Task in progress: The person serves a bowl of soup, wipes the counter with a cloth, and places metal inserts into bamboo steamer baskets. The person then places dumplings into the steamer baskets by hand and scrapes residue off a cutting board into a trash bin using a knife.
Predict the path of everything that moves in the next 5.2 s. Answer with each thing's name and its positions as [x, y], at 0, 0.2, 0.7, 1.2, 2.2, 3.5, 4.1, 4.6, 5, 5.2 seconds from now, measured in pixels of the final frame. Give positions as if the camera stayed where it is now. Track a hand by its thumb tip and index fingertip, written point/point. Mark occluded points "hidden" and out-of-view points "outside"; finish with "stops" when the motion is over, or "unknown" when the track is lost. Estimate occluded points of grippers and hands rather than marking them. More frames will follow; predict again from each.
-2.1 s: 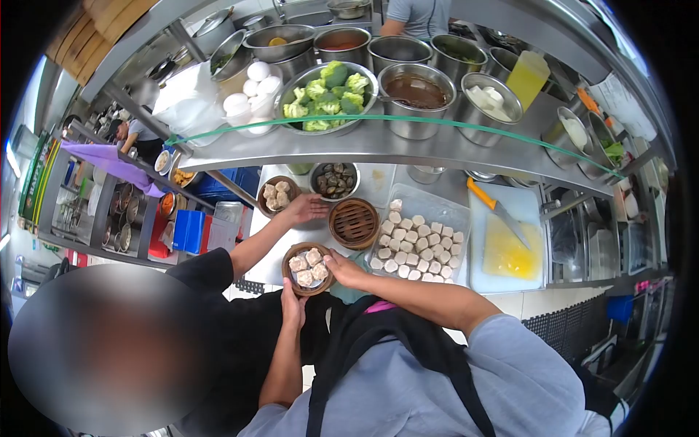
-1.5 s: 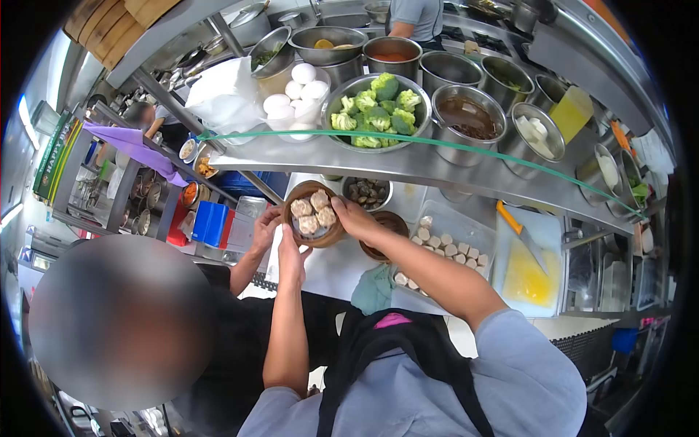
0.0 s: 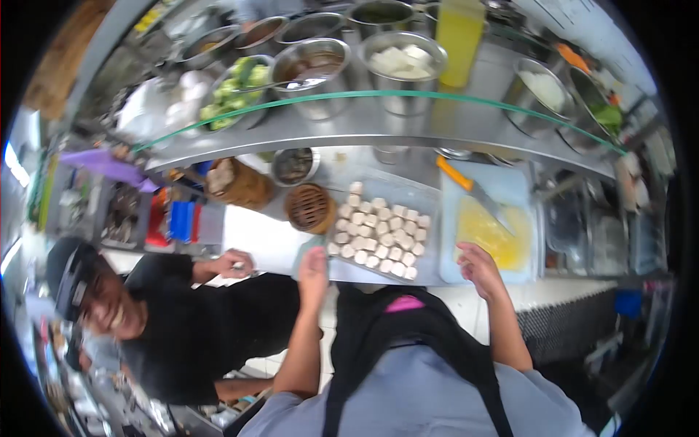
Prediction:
left hand: [320, 255]/[320, 249] [359, 271]/[358, 264] outside [354, 330]/[347, 331] [371, 374]/[369, 381] [323, 257]/[321, 243] [357, 356]/[356, 352] [349, 367]/[353, 368] [339, 345]/[341, 343] [349, 365]/[351, 366]
right hand: [466, 252]/[459, 248] [465, 249]/[457, 244] [458, 252]/[451, 247] [399, 237]/[386, 225] unknown

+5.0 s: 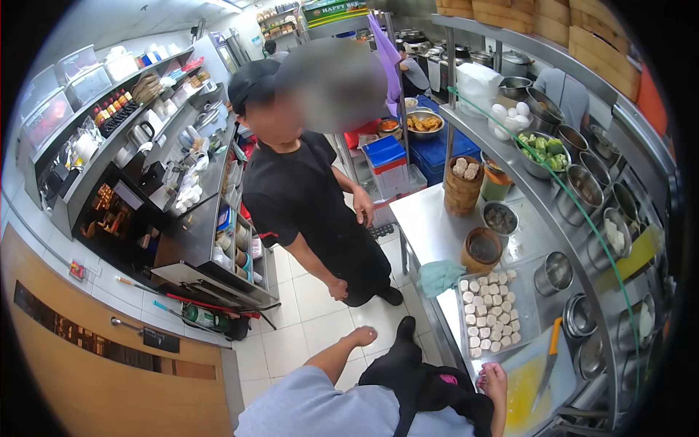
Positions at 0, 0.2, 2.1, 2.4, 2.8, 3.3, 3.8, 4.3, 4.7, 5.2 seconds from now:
left hand: [375, 335]/[375, 336] [357, 352]/[354, 355] unknown

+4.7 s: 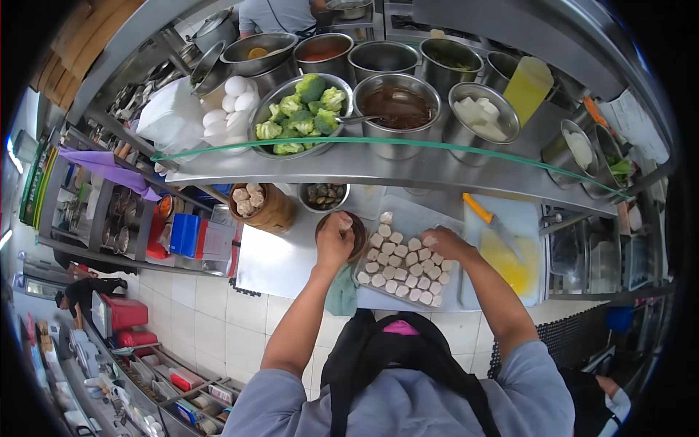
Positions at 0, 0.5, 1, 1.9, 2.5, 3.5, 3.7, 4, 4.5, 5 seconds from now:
bamboo steamer basket: [341, 235] [341, 235] [341, 235] [341, 235] [341, 235] [341, 235] [341, 235] [342, 235] [251, 201] [239, 194]
round perforated metal insert: [341, 239] [341, 239] [341, 239] [341, 239] [341, 239] [341, 239] [341, 239] [342, 237] [251, 203] hidden
pale dumpling: [344, 232] [339, 226] [339, 226] [339, 226] [339, 226] [339, 226] [339, 226] [341, 224] [243, 190] [232, 185]
pale dumpling: hidden hidden [381, 253] [354, 234] [354, 234] [354, 234] [354, 234] [355, 233] [262, 189] [248, 187]
pale dumpling: hidden hidden [353, 243] [348, 250] [330, 237] [330, 237] [330, 238] [329, 238] [238, 208] [231, 199]
pale dumpling: [386, 217] [386, 217] [386, 217] [386, 217] [387, 219] [347, 247] [345, 246] [343, 245] [257, 208] [246, 196]
left hand: [353, 230]/[347, 218] [367, 252]/[365, 227] [352, 254]/[351, 237] [356, 258]/[349, 242] [331, 241]/[330, 234] [343, 252]/[343, 245] [342, 247]/[341, 244] [318, 230]/[315, 228] [230, 207]/[234, 214] [221, 199]/[221, 208]
right hand: [430, 248]/[424, 237] [417, 236]/[406, 224] [383, 240]/[370, 238] [386, 233]/[385, 234] [377, 222]/[388, 217] [386, 266]/[372, 265] [395, 275]/[383, 274] [408, 280]/[397, 279] [422, 275]/[412, 274] [426, 278]/[417, 276]

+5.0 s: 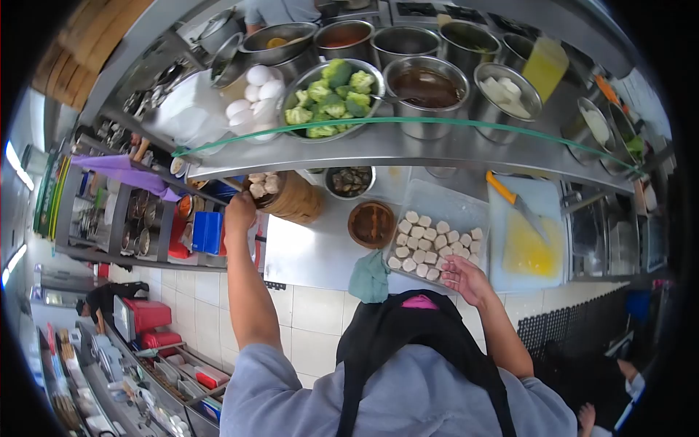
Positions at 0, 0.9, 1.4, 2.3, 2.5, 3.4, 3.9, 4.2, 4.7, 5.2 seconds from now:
steel bowl of dark clams: [349, 180] [371, 136] hidden hidden hidden hidden hidden hidden hidden hidden
clear plastic container lid: hidden hidden hidden [351, 185] [358, 184] [354, 174] [404, 220] [436, 244] [444, 237] [448, 239]
left hand: [247, 191]/[247, 201] [353, 142]/[356, 144] [410, 109]/[412, 115] [358, 183]/[330, 170] [354, 175]/[333, 172] [324, 163]/[325, 162] [354, 233]/[358, 228] [391, 253]/[392, 248] [411, 241]/[399, 226] [406, 260]/[403, 247]
right hand: [458, 259]/[448, 258] [498, 315]/[493, 307] [479, 329]/[474, 324] [480, 292]/[481, 287] [472, 285]/[480, 275] [468, 287]/[477, 273] [483, 279]/[486, 267] [485, 265]/[482, 254] [481, 271]/[487, 254] [487, 272]/[484, 268]

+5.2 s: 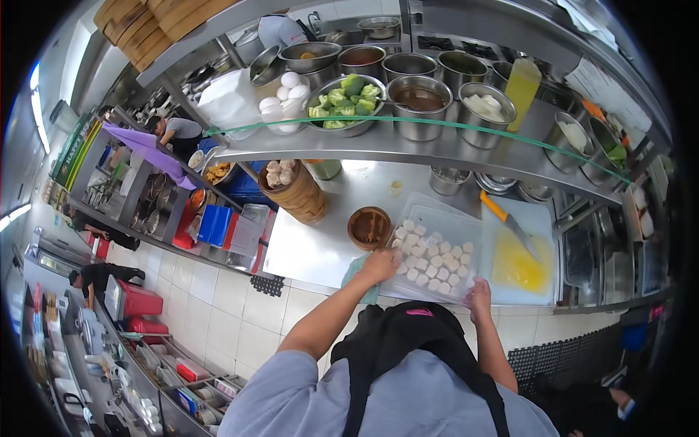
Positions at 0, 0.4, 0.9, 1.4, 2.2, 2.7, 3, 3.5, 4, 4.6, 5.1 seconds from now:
clear plastic container lid: [439, 247] [494, 255] [517, 263] [517, 269] [518, 260] stops
pale dumpling: hidden hidden hidden hidden hidden hidden hidden [422, 227] [427, 226] [394, 215] [369, 221]
left hand: [398, 261]/[396, 250] [383, 243]/[386, 235] unknown
right hand: [475, 280]/[472, 278] [516, 293]/[509, 294] [531, 306]/[526, 304] [529, 313]/[522, 310] [457, 252]/[457, 240] [423, 233]/[416, 226] [419, 236]/[418, 230] [423, 231]/[426, 226] [428, 225]/[430, 221] [396, 219]/[394, 209] [379, 224]/[382, 215]

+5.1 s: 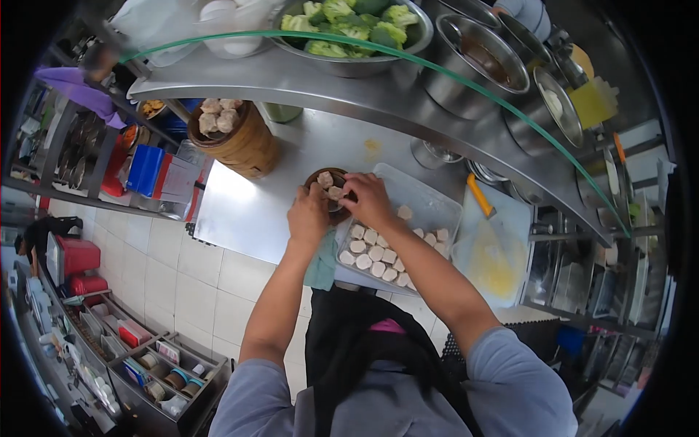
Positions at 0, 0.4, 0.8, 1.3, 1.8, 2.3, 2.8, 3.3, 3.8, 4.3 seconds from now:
bamboo steamer basket: [329, 194] [329, 194] [329, 194] [329, 194] [329, 196] [242, 198] [197, 114] [203, 113] stops
round perforated metal insert: [331, 201] [331, 201] [331, 201] [330, 199] [329, 197] [247, 200] hidden hidden hidden hidden
clear plastic container lid: [489, 258] [489, 258] [489, 258] [489, 258] [489, 258] [489, 258] [489, 258] [489, 258] [489, 258] [420, 262]
pale dumpling: [325, 179] [325, 179] [325, 179] [325, 179] [326, 180] [250, 170] [216, 105] hidden hidden hidden
pale dumpling: [335, 193] [338, 194] [338, 194] [338, 194] [337, 193] [243, 201] hidden hidden hidden hidden
pale dumpling: [317, 194] [319, 193] [318, 196] [318, 196] [317, 195] [212, 194] [183, 106] hidden hidden hidden
pale dumpling: [404, 212] [405, 210] [352, 221] [332, 206] [329, 206] [216, 222] [184, 118] hidden hidden hidden
left hand: [323, 199]/[319, 195] [331, 202]/[326, 191] [357, 229]/[346, 211] [335, 210]/[329, 207] [314, 209]/[303, 205] [204, 204]/[206, 189] [176, 111]/[178, 122] [174, 124]/[178, 127] [342, 269]/[348, 258] [436, 279]/[423, 254]
right hand: [348, 199]/[354, 188] [397, 214]/[407, 204] [359, 211]/[359, 210] [351, 193]/[342, 190] [348, 184]/[349, 174] [360, 204]/[363, 195] [405, 252]/[411, 229] [451, 296]/[456, 289] [495, 313]/[486, 316] [482, 318]/[477, 322]

